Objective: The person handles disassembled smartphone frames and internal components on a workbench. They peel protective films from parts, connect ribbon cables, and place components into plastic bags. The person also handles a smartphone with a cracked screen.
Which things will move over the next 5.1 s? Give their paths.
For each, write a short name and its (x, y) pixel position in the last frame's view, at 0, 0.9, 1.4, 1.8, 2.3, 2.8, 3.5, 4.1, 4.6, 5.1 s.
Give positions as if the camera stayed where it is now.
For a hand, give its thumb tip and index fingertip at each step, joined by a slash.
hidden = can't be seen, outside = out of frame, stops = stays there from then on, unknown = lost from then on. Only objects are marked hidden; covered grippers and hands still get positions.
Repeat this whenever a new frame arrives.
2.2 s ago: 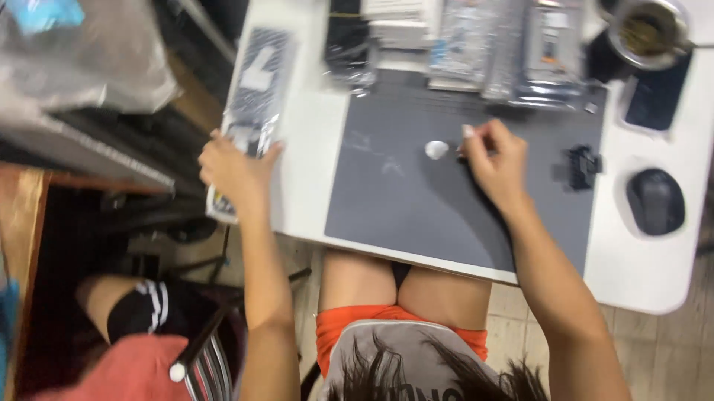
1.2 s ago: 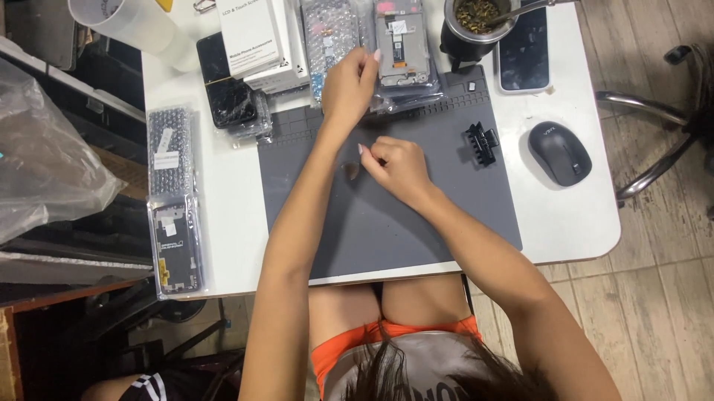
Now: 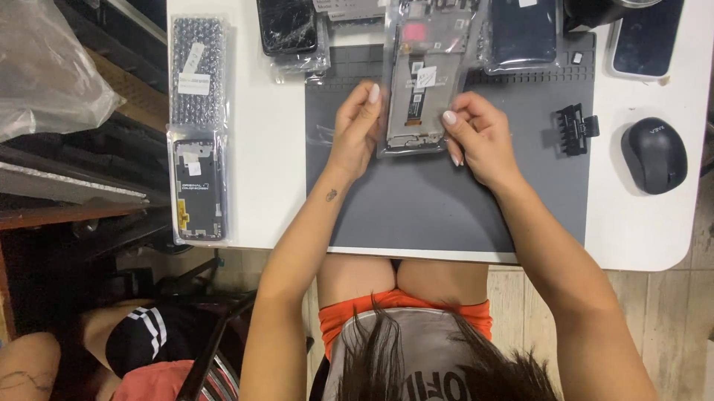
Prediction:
phone screen assembly with grey metal back and pink sticker: (424, 76) (404, 96) (403, 101) (409, 116) (409, 117) (407, 119) (455, 96) (479, 74) (429, 133) (408, 123)
clear plastic sleeve with round yellow sticker: (424, 74) (403, 99) (396, 101) (396, 117) (394, 119) (387, 120) (401, 113) (331, 102) stops
left hand: (375, 93)/(387, 103) (401, 124)/(385, 65) (393, 118)/(388, 72) (407, 121)/(409, 76) (404, 122)/(411, 75) (395, 125)/(414, 78) (363, 130)/(385, 75) (322, 143)/(308, 79) (371, 117)/(414, 119) (404, 126)/(408, 111)
right hand: (449, 114)/(450, 116) (468, 108)/(461, 107) (466, 108)/(463, 106) (450, 119)/(441, 129) (449, 120)/(443, 128) (436, 133)/(434, 129) (508, 81)/(505, 86) (550, 55)/(533, 71) (486, 98)/(472, 102) (446, 110)/(421, 96)

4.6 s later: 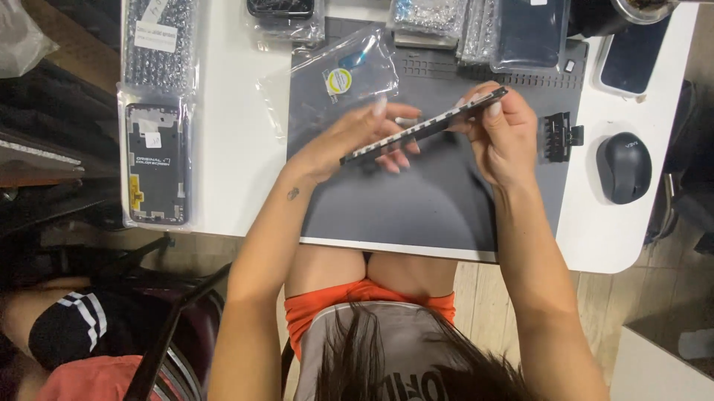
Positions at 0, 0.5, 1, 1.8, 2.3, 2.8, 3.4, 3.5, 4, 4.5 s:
phone screen assembly with grey metal back and pink sticker: (424, 127) (409, 115) (411, 154) (404, 144) (410, 140) (425, 133) (424, 151) (424, 146) (426, 124) (408, 118)
left hand: (382, 107)/(419, 113) (412, 120)/(412, 103) (411, 127)/(431, 143) (399, 129)/(412, 148) (407, 141)/(420, 133) (418, 153)/(379, 143) (422, 155)/(399, 151) (422, 154)/(402, 148) (397, 121)/(390, 118) (389, 121)/(371, 115)
right hand: (493, 99)/(477, 101) (455, 107)/(428, 88) (419, 155)/(429, 126) (408, 120)/(414, 128) (431, 110)/(429, 107) (484, 105)/(462, 114) (458, 174)/(456, 146) (457, 156)/(466, 140) (529, 108)/(510, 110) (495, 90)/(483, 108)

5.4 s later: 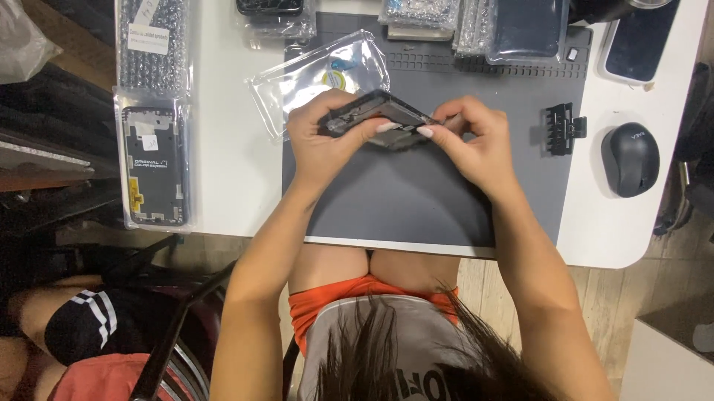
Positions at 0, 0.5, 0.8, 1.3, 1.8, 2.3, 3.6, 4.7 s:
phone screen assembly with grey metal back and pink sticker: (382, 119) (376, 135) (390, 146) (392, 146) (392, 149) (394, 154) (394, 157) (399, 159)
small metal pry pick: (390, 161) (390, 161) (390, 161) (398, 148) (406, 135) (402, 132) (418, 123) (387, 153)
left hand: (385, 118)/(366, 109) (400, 122)/(399, 107) (412, 132)/(415, 121) (405, 98)/(424, 100) (384, 93)/(426, 87) (388, 99)/(434, 100) (367, 108)/(414, 93) (370, 96)/(417, 96)
right hand: (424, 129)/(434, 118) (437, 110)/(428, 112) (436, 109)/(441, 117) (431, 115)/(425, 140) (407, 135)/(415, 131) (406, 132)/(409, 129) (417, 127)/(418, 131) (391, 154)/(401, 167)

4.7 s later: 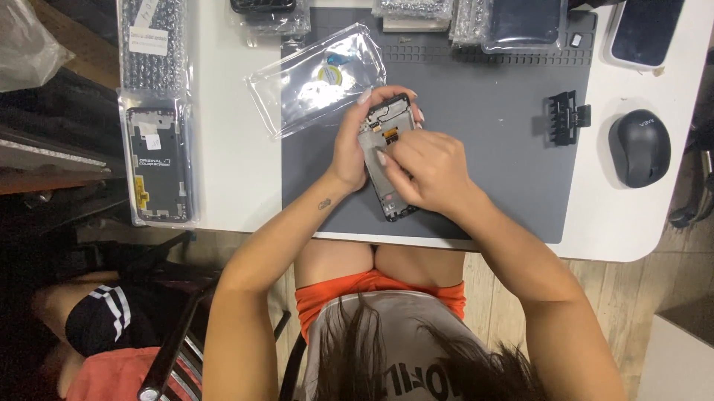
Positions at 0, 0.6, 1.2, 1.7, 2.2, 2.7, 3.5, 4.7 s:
phone screen assembly with grey metal back and pink sticker: (393, 157) (377, 148) (389, 159) (392, 164) (393, 168) stops
left hand: (362, 94)/(410, 92) (348, 86)/(398, 92) (365, 93)/(409, 101) (375, 100)/(418, 109) (380, 101)/(419, 112) (380, 104)/(420, 103) (382, 106)/(420, 105) (389, 108)/(426, 108)
right hand: (385, 152)/(396, 164) (391, 148)/(391, 154) (396, 145)/(391, 151) (396, 143)/(396, 148) (397, 142)/(401, 155) (392, 145)/(394, 152) (391, 151)/(398, 161) (392, 151)/(402, 164)

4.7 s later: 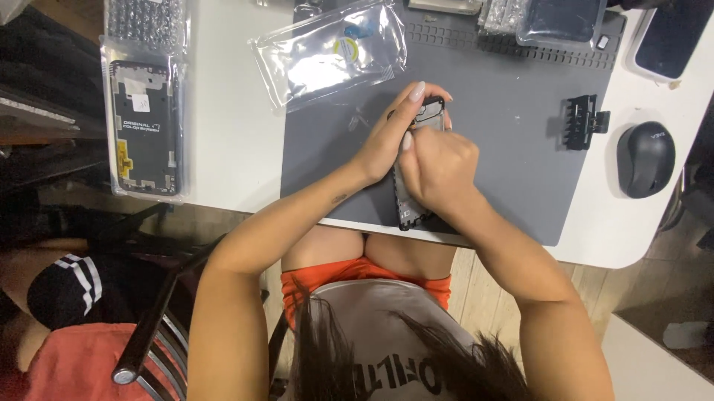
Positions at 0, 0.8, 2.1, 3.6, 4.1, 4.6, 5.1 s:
phone screen assembly with grey metal back and pink sticker: (415, 163) (418, 162) (417, 165) (418, 166) (409, 153) (397, 137) (373, 118)
small metal pry pick: hidden hidden hidden hidden (438, 113) (463, 105) (412, 132)
left hand: (418, 94)/(453, 97) (416, 90)/(453, 95) (419, 93)/(455, 99) (422, 97)/(458, 102) (396, 71)/(445, 96) (366, 54)/(429, 75) (328, 39)/(391, 51)
right hand: (410, 140)/(418, 154) (412, 138)/(422, 153) (411, 137)/(420, 159) (416, 132)/(421, 155) (440, 119)/(445, 141) (467, 103)/(479, 110) (413, 134)/(429, 149)

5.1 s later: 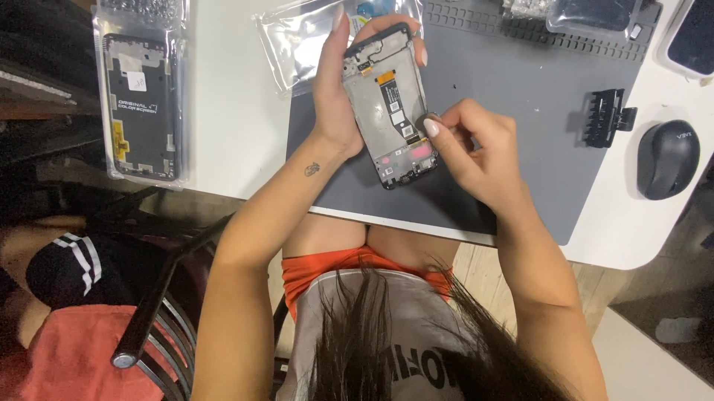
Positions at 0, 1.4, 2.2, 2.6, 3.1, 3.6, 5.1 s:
phone screen assembly with grey metal back and pink sticker: (389, 107) (419, 155) (412, 124) (393, 101) (383, 86) (446, 82) (448, 100)
small metal pry pick: (428, 123) (421, 123) (482, 94) (455, 91) hidden hidden (469, 84)
left hand: (344, 16)/(414, 32) (423, 57)/(468, 103) (374, 31)/(441, 51) (327, 9)/(400, 17) (310, 10)/(374, 22) (353, 14)/(400, 45) (435, 115)/(402, 102)
right hand: (430, 125)/(445, 141) (438, 121)/(430, 129) (484, 94)/(502, 123) (456, 102)/(467, 113) (402, 178)/(411, 104) (473, 109)/(470, 91) (472, 99)/(507, 71)

